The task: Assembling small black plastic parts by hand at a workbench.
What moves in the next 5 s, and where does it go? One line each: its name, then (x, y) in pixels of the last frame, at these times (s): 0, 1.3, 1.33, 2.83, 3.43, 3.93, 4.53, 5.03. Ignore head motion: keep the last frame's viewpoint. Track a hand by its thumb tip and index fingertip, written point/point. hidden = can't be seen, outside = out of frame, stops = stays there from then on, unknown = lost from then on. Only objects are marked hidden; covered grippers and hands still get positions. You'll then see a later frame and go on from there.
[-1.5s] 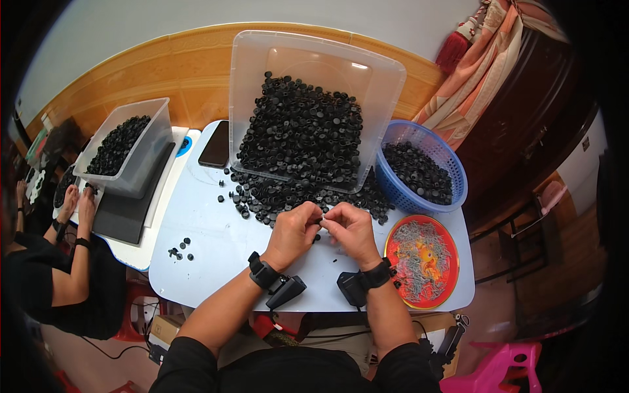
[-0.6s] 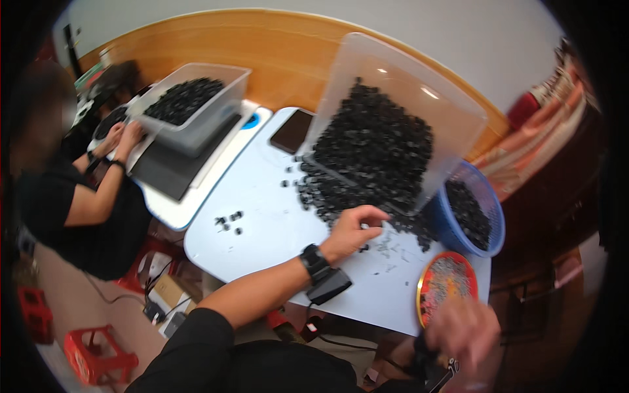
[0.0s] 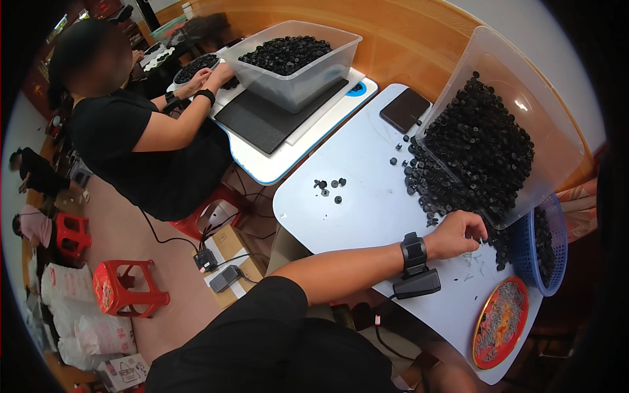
small black plastic cap: hidden (481, 239) (482, 238) (462, 234) stops
small black plastic disc: hidden hidden hidden (453, 220) (460, 229) (461, 226) (461, 230) (463, 231)
left hand: (476, 246)/(482, 241) (479, 243)/(489, 231) (478, 240)/(491, 226) (451, 222)/(451, 215) (457, 231)/(467, 220) (458, 229)/(465, 222) (457, 233)/(465, 224) (458, 235)/(469, 228)

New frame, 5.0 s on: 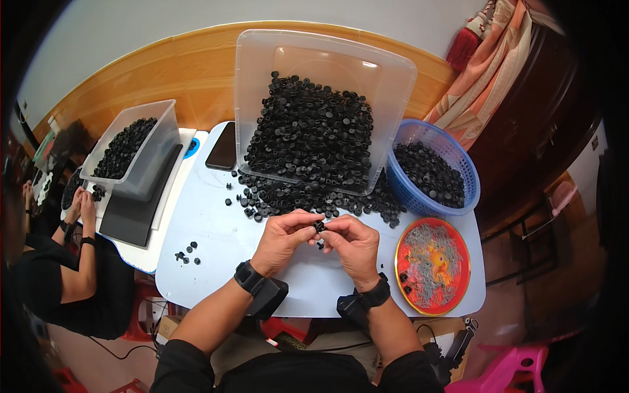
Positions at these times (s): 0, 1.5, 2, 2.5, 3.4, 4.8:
left hand: (315, 232)/(323, 218) (312, 228)/(315, 206) (280, 198)/(283, 188) (285, 202)/(288, 196) (317, 225)/(322, 224) (305, 217)/(308, 212)
right hand: (325, 233)/(326, 227) (322, 229)/(324, 218) (449, 182)/(454, 177) (362, 215)/(361, 209) (325, 234)/(327, 226) (354, 227)/(354, 221)

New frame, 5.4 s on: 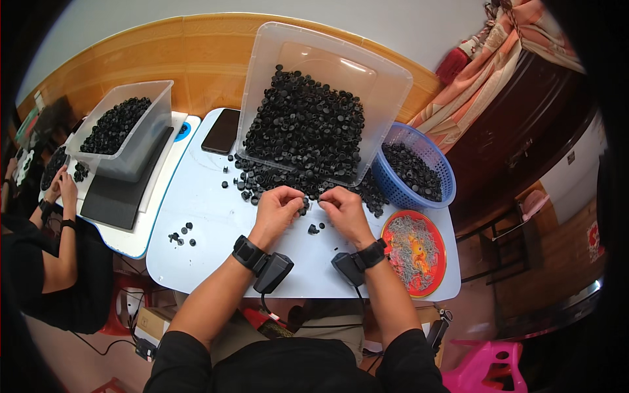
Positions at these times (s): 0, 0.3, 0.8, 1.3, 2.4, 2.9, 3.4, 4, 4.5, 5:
small black plastic cap: (304, 202) (310, 204) (305, 197) (309, 206) (315, 209) (328, 203) (325, 210) (321, 212) (321, 213) (326, 211)
small black plastic disc: hidden hidden hidden hidden hidden hidden (310, 222) (312, 212) (317, 212) (312, 205)
left hand: (300, 200)/(302, 197) (310, 205)/(313, 203) (304, 199)/(306, 194) (308, 210)/(312, 203) (313, 214)/(316, 208) (309, 222)/(307, 211) (311, 228)/(308, 218) (314, 220)/(316, 205) (315, 218)/(320, 207) (309, 212)/(313, 198)
right hand: (322, 205)/(321, 200) (318, 208)/(316, 204) (326, 214)/(327, 215) (323, 213)/(322, 212) (323, 208)/(323, 203) (329, 207)/(330, 200) (329, 211)/(324, 204) (327, 212)/(323, 204) (327, 212)/(323, 204) (331, 211)/(331, 205)

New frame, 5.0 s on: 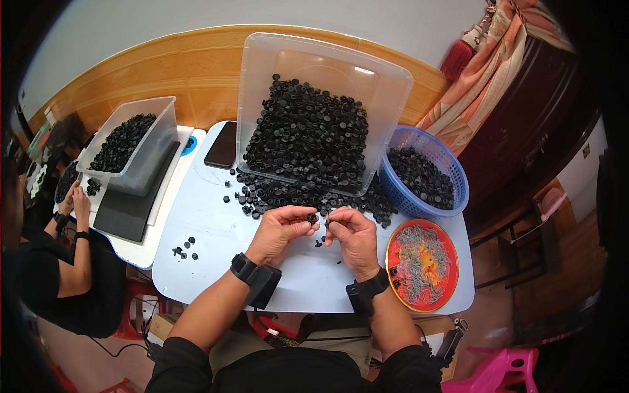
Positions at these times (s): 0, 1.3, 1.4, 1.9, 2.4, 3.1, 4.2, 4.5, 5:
small black plastic cap: (327, 224) (323, 226) (322, 226) (322, 227) (321, 227) (317, 227) (315, 219) (316, 221) (321, 221)
left hand: (310, 225)/(314, 211) (313, 232)/(319, 218) (313, 231)/(319, 217) (313, 231)/(319, 220) (313, 231)/(321, 223) (311, 229)/(317, 220) (307, 220)/(313, 210) (309, 221)/(314, 214) (315, 223)/(318, 218)
right hand: (332, 225)/(332, 218) (328, 228)/(326, 223) (328, 228)/(326, 223) (328, 229)/(328, 225) (325, 232)/(328, 227) (320, 229)/(324, 226) (319, 226)/(324, 217) (318, 229)/(321, 218) (327, 223)/(323, 217)

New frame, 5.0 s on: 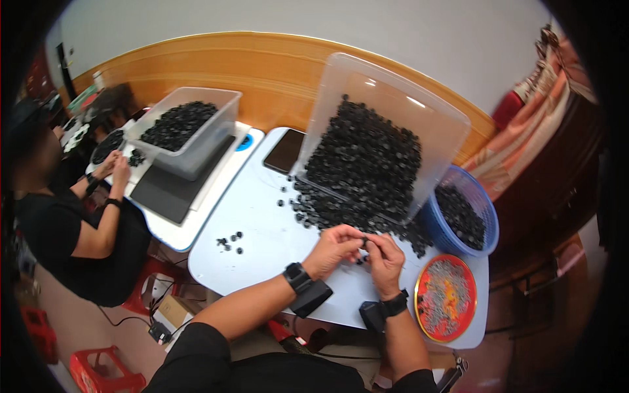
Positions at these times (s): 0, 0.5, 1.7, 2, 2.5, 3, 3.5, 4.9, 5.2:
small black plastic cap: hidden hidden hidden hidden hidden (347, 240) (357, 241) (363, 245) (362, 246)
left hand: (360, 242)/(362, 237) (361, 240)/(362, 237) (334, 208)/(336, 215) (334, 209)/(336, 214) (346, 229)/(344, 226) (345, 246)/(346, 236) (353, 245)/(355, 239) (359, 245)/(362, 243) (359, 249)/(362, 246)
right hand: (370, 244)/(368, 238) (364, 247)/(365, 238) (424, 231)/(426, 223) (372, 240)/(372, 241) (369, 239)/(368, 237) (364, 239)/(364, 239) (367, 238)/(365, 237) (368, 240)/(370, 240) (367, 241)/(369, 241)

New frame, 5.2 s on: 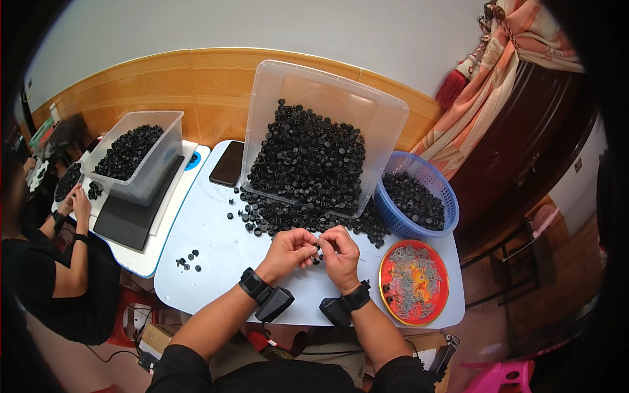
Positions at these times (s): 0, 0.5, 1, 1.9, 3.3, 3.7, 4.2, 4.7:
small black plastic cap: (317, 246) (318, 244) (319, 245) (318, 239) hidden (337, 229) (334, 230) (322, 238)
small black plastic disc: hidden hidden hidden hidden hidden hidden (278, 220) (301, 236)
left hand: (315, 249)/(317, 245) (316, 248)/(318, 242) (316, 248)/(319, 243) (315, 246)/(317, 240) (289, 237)/(289, 230) (265, 224)/(266, 214) (279, 227)/(278, 214) (303, 243)/(303, 229)

